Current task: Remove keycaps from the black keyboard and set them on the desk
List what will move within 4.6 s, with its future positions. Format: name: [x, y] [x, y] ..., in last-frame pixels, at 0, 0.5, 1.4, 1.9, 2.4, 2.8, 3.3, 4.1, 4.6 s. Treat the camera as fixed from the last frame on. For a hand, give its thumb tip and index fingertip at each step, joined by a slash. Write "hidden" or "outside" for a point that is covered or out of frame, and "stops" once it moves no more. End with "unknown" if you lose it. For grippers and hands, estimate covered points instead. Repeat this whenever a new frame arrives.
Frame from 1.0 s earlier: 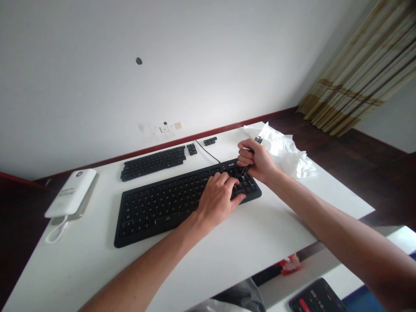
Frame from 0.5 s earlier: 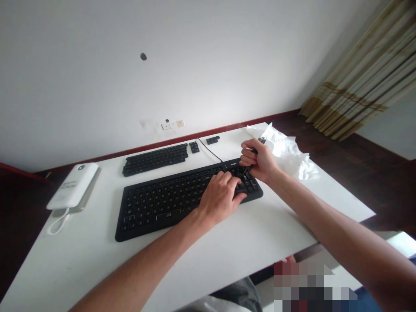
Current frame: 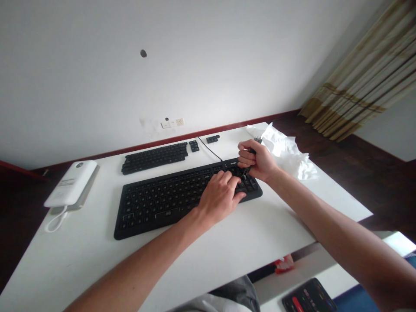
black keycap puller with brush: [252, 153] [252, 156] [255, 161] [250, 156] [250, 157] [254, 151] [267, 135] [235, 169] [228, 140]
black keycap: hidden hidden hidden hidden hidden hidden hidden [225, 176] [216, 147]
left hand: [244, 195]/[241, 184] [243, 194]/[245, 188] [244, 194]/[246, 188] [244, 195]/[246, 187] [243, 195]/[245, 188] [244, 195]/[246, 188] [248, 205]/[247, 204] [253, 222]/[251, 220] [253, 223]/[251, 221]
right hand: [240, 145]/[246, 151] [238, 156]/[242, 166] [244, 167]/[247, 176] [234, 154]/[239, 164] [234, 156]/[239, 166] [244, 149]/[249, 157] [253, 133]/[252, 131] [228, 175]/[231, 176] [218, 145]/[219, 143]

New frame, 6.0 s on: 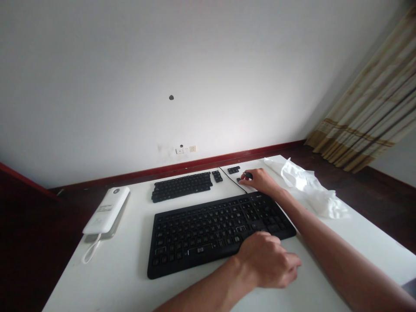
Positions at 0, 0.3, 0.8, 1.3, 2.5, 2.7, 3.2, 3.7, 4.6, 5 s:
black keycap puller with brush: [249, 176] [245, 175] [242, 173] [251, 164] [281, 189] stops
black keycap: hidden hidden hidden hidden [265, 210] [265, 207] [242, 178] [240, 177] [238, 175] [237, 176]
right hand: [240, 180]/[243, 181] [236, 177]/[239, 178] [234, 176]/[238, 176] [245, 164]/[245, 160] [267, 213]/[267, 208] [269, 209]/[267, 209] [243, 179]/[243, 179] [243, 179]/[245, 180] [240, 176]/[240, 178] [240, 176]/[241, 178]

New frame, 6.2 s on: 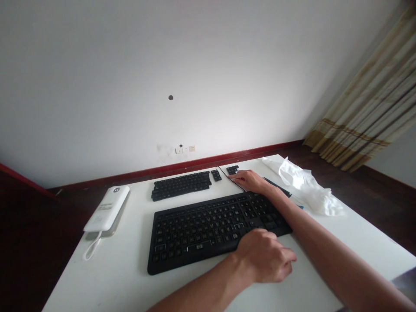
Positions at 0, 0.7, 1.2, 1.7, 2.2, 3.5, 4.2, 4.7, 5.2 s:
black keycap: hidden hidden hidden hidden hidden [271, 209] [242, 173] [241, 173] [238, 173]
right hand: [234, 179]/[227, 177] [238, 176]/[235, 178] [237, 176]/[235, 178] [240, 175]/[238, 178] [239, 175]/[237, 176] [274, 210]/[271, 209] [245, 176]/[241, 174] [244, 174]/[243, 174] [241, 174]/[241, 174]

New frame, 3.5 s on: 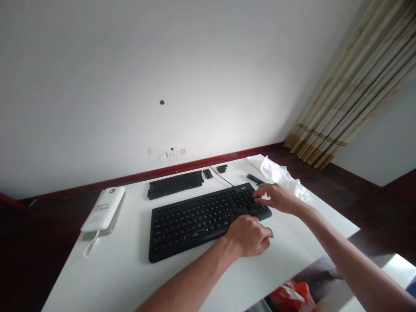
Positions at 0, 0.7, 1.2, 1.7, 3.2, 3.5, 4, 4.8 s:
black keycap: [254, 198] [230, 171] [229, 171] [227, 171] stops
black keycap: hidden hidden hidden hidden hidden hidden [244, 203] [232, 174]
right hand: [256, 199]/[254, 199] [232, 173]/[230, 172] [232, 172]/[231, 172] [229, 172]/[229, 172] [228, 171]/[228, 171] [230, 170]/[231, 170] [247, 205]/[244, 203] [232, 175]/[231, 174]

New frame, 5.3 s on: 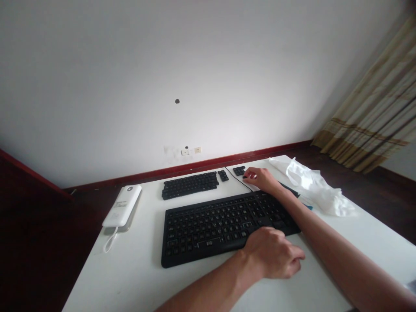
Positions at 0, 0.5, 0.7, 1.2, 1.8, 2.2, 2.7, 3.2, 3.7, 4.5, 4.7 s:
black keycap puller with brush: [288, 189] [288, 189] [288, 189] [288, 189] [288, 189] [288, 189] [288, 189] [288, 189] [288, 189] [317, 193] [314, 193]
right hand: [245, 179]/[247, 178] [244, 180]/[245, 180] [243, 178]/[243, 179] [242, 178]/[243, 180] [241, 178]/[242, 179] [241, 178]/[242, 179] [261, 182]/[260, 184] [275, 217]/[275, 218] [290, 191]/[289, 186] [298, 190]/[297, 193] [294, 191]/[297, 189]

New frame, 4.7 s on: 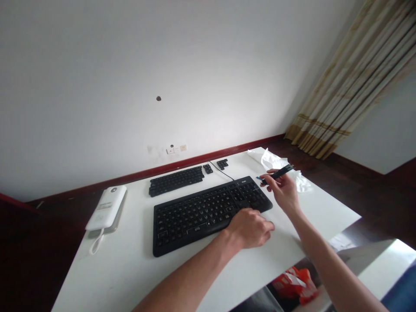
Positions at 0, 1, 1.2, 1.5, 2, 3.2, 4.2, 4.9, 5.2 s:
black keycap puller with brush: [278, 174] [272, 178] [271, 179] [265, 181] [258, 186] [284, 180] [270, 180] [277, 180] [275, 174]
left hand: [269, 232]/[268, 232] [261, 215]/[253, 198] [262, 213]/[253, 199] [258, 212]/[258, 205] [259, 213]/[257, 202] [262, 214]/[256, 194] [262, 214]/[261, 199] stops
right hand: [265, 175]/[268, 173] [259, 178]/[265, 182] [258, 179]/[262, 181] [253, 186]/[256, 189] [249, 190]/[253, 193] [266, 179]/[266, 183] [257, 184]/[258, 188] [262, 186]/[262, 192] [263, 176]/[263, 182]

